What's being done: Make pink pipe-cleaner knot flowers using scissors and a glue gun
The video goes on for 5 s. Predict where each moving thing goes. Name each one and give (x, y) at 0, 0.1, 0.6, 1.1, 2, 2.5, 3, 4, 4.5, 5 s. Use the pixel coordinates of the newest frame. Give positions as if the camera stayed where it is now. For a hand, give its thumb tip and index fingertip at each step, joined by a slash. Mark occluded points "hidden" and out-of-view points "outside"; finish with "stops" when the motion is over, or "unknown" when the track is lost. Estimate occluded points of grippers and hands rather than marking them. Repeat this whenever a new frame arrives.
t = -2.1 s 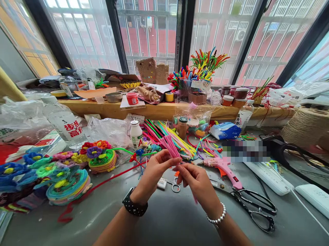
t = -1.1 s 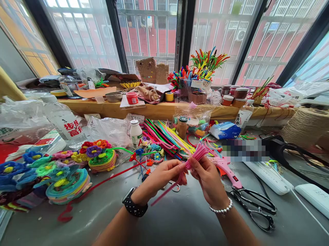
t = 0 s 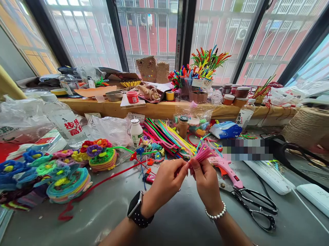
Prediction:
left hand: (190, 166)/(188, 177) (188, 166)/(186, 177) (187, 165)/(184, 180) (186, 168)/(180, 177) (187, 168)/(188, 165) (186, 166)/(189, 163) (187, 166)/(190, 168) (190, 169)/(184, 175) stops

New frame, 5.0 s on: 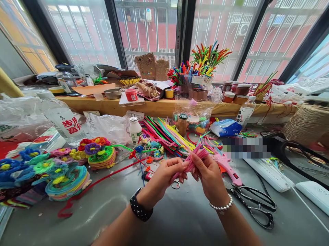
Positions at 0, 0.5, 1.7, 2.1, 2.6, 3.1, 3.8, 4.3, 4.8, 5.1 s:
pink pipe-cleaner bundle: (195, 157) (193, 161) (169, 149) (169, 149) (158, 143) (154, 142) (149, 141) (167, 148) (153, 142) (144, 139)
left hand: (189, 163)/(184, 174) (188, 165)/(185, 173) (178, 154)/(179, 157) (178, 155)/(179, 159) (163, 143)/(168, 142) (157, 141)/(160, 140) (152, 139)/(155, 137) (172, 149)/(178, 150) (157, 142)/(161, 140) (147, 138)/(151, 136)
right hand: (193, 156)/(192, 163) (195, 154)/(199, 167) (180, 163)/(179, 166) (182, 162)/(181, 167) (177, 166)/(176, 174) (174, 170)/(175, 180) (175, 170)/(174, 180) (174, 169)/(171, 176) (173, 175)/(174, 187) (172, 181)/(176, 193)

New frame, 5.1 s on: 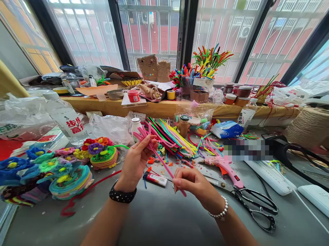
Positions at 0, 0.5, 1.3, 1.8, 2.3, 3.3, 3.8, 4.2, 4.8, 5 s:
pink pipe-cleaner bundle: (147, 140) (173, 155) (189, 167) (187, 155) (182, 160) (181, 164) (183, 162) (180, 162) (181, 170) (186, 175)
left hand: (149, 139)/(153, 137) (178, 156)/(181, 165) (188, 176)/(178, 190) (185, 160)/(187, 162) (182, 156)/(186, 158) (183, 164)/(185, 163) (184, 161)/(187, 158) (185, 162)/(186, 161) (188, 164)/(189, 167) (193, 174)/(195, 177)
right hand: (174, 182)/(178, 193) (188, 162)/(178, 162) (183, 163)/(182, 172) (193, 154)/(192, 156) (188, 159)/(186, 164) (186, 165)/(186, 170) (185, 165)/(183, 168) (184, 165)/(182, 170) (193, 157)/(188, 159) (194, 155)/(188, 160)

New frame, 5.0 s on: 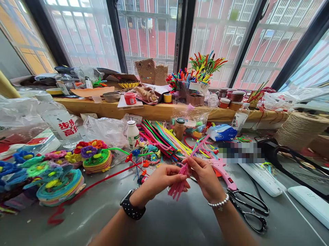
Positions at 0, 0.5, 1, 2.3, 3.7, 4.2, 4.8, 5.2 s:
pink pipe-cleaner bundle: (180, 178) (182, 171) (183, 166) (172, 153) (160, 143) (159, 140) (159, 142) (155, 136)
large black scissors: (235, 200) (235, 200) (235, 200) (235, 200) (235, 200) (235, 199) (230, 214) (230, 215)
left hand: (187, 177)/(189, 180) (185, 177)/(186, 185) (180, 170)/(175, 182) (166, 153)/(164, 155) (152, 144)/(151, 146) (150, 142)/(149, 144) (152, 143)/(150, 147) (147, 141)/(147, 143)
right hand: (189, 158)/(183, 163) (198, 153)/(194, 153) (207, 150)/(204, 149) (213, 149)/(214, 148) (235, 191)/(234, 192) (253, 216)/(244, 202) (242, 237)/(248, 237) (248, 237)/outside

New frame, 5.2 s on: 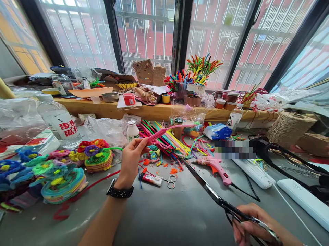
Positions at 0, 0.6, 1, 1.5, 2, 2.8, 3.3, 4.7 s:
pink pipe-cleaner bundle: (156, 135) (157, 134) (154, 133) (167, 142) (175, 147) (176, 149) (177, 148) (179, 149)
large black scissors: (225, 204) (205, 192) (178, 180) (180, 182) (180, 182) (182, 179) stops
left hand: (148, 140)/(148, 141) (148, 140)/(147, 141) (145, 140)/(145, 142) (159, 146)/(157, 149) (167, 150)/(163, 154) (168, 150)/(164, 156) (168, 150)/(166, 153) (170, 151)/(166, 156)
right hand: (240, 222)/(237, 233) (222, 218)/(206, 213) (189, 200)/(177, 196) (190, 207)/(176, 194) (190, 206)/(180, 199) (188, 198)/(182, 197) (185, 197)/(183, 195) (189, 199)/(183, 194)

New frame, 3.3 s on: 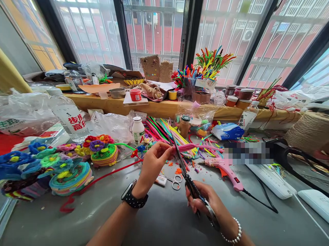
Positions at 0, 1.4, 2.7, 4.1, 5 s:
pink pipe-cleaner bundle: (184, 148) (186, 149) (181, 151) (173, 155) (173, 155)
right hand: (192, 202)/(189, 199) (196, 206)/(190, 198) (185, 199)/(182, 198) (187, 194)/(185, 194) (214, 208)/(188, 198)

